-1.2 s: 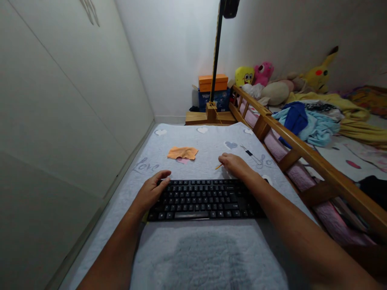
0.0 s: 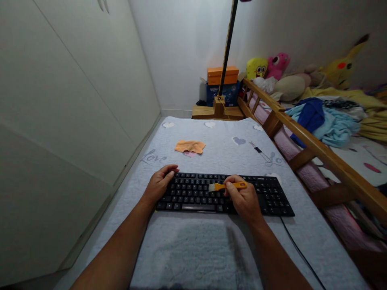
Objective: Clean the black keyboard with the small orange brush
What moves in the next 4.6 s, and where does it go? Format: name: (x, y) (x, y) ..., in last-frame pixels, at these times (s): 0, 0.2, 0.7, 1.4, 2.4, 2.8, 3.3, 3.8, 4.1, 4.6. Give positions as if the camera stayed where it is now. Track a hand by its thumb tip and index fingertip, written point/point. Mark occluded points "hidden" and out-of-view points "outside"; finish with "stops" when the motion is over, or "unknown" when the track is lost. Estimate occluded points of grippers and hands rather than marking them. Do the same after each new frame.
small orange brush: (228, 186) (238, 185) (248, 181) (248, 181) (240, 180) (261, 180) (247, 180) (283, 180) (257, 180) (262, 179)
left hand: (176, 171)/(178, 167) (176, 171)/(178, 167) (167, 170)/(170, 165) stops
right hand: (228, 182)/(224, 188) (240, 179)/(236, 187) (249, 177)/(245, 181) (249, 176)/(245, 181) (239, 177)/(237, 180) (262, 175)/(259, 180) (248, 176)/(246, 182) (283, 176)/(279, 177) (258, 175)/(255, 179) (264, 175)/(260, 176)

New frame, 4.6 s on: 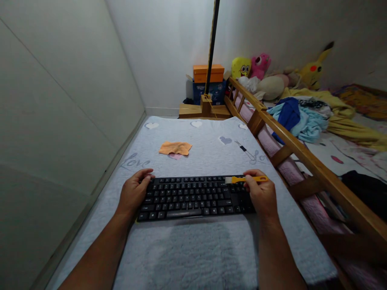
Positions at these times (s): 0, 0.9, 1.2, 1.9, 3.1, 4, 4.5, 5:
small orange brush: (246, 179) (251, 178) (265, 178) (242, 186) (234, 190) (228, 183) (228, 187) (227, 190)
right hand: (248, 174)/(245, 176) (252, 174)/(250, 179) (263, 174)/(260, 176) (240, 186)/(236, 188) (234, 191)/(229, 194) (226, 185)/(221, 185) (226, 188)/(222, 190) (225, 188)/(222, 193)

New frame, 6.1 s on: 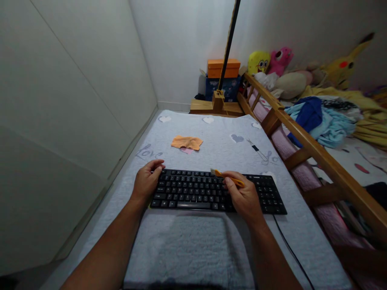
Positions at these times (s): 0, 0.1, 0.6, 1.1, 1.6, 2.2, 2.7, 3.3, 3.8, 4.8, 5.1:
small orange brush: (227, 178) (225, 177) (224, 194) (217, 176) (215, 191) (201, 191) (199, 181) (197, 183) (199, 191) (170, 173) (176, 176)
left hand: (163, 166)/(164, 162) (163, 167)/(164, 162) (163, 166)/(165, 162) (163, 166)/(165, 162) (164, 167)/(165, 162) (164, 167)/(166, 162) (163, 167)/(166, 162) (163, 168)/(165, 162) (166, 168)/(168, 164) (174, 175)/(174, 175) (179, 177)/(181, 178)
right hand: (226, 177)/(220, 176) (223, 177)/(217, 176) (223, 191)/(217, 196) (216, 178)/(210, 176) (212, 191)/(205, 196) (200, 195)/(193, 197) (197, 184)/(190, 183) (195, 186)/(187, 186) (198, 187)/(193, 194) (279, 167)/(278, 166) (281, 173)/(281, 172)

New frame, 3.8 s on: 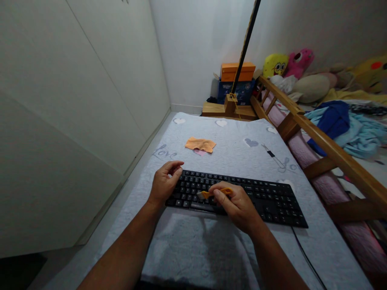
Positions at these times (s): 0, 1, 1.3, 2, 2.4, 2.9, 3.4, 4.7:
small orange brush: (215, 193) (186, 174) (192, 177) (173, 170) (170, 168) (193, 178) (179, 175) (163, 168)
left hand: (182, 169)/(184, 164) (190, 176)/(190, 176) (194, 178)/(196, 179) (176, 173)/(175, 172) (174, 168)/(173, 170) (196, 178)/(196, 180) (182, 173)/(180, 176) (166, 166)/(165, 170)
right hand: (214, 190)/(209, 196) (298, 176)/(297, 174) (300, 182)/(300, 181) (298, 183)/(296, 183) stops

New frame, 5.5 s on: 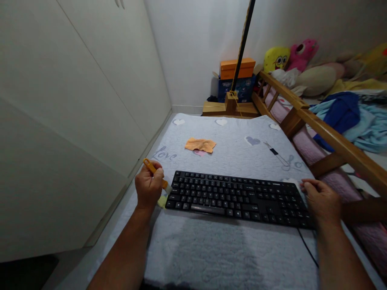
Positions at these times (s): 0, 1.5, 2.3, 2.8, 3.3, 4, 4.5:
small orange brush: (157, 176) (167, 170) (163, 174) (164, 176) (165, 182) (167, 185) (167, 192)
left hand: (161, 168)/(161, 171) (173, 167)/(171, 168) (167, 170)/(166, 169) (168, 171)/(168, 171) (171, 180)/(171, 182) (173, 183)/(172, 186) (173, 188)/(172, 193)

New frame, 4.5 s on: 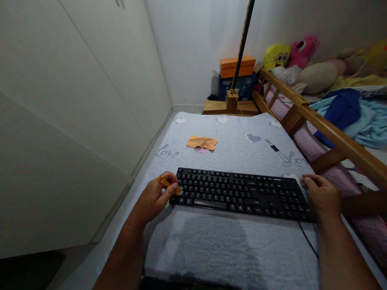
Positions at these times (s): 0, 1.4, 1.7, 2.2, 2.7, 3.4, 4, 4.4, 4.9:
small orange brush: (171, 187) (173, 186) (167, 193) (179, 183) (174, 186) (170, 185) (171, 188) (179, 191) (181, 191)
left hand: (176, 184)/(176, 188) (177, 186)/(179, 187) (173, 191)/(172, 195) (184, 182)/(183, 184) (178, 186)/(178, 187) (176, 184)/(174, 185) (175, 187)/(175, 189) (183, 190)/(182, 193) (184, 192)/(186, 195)

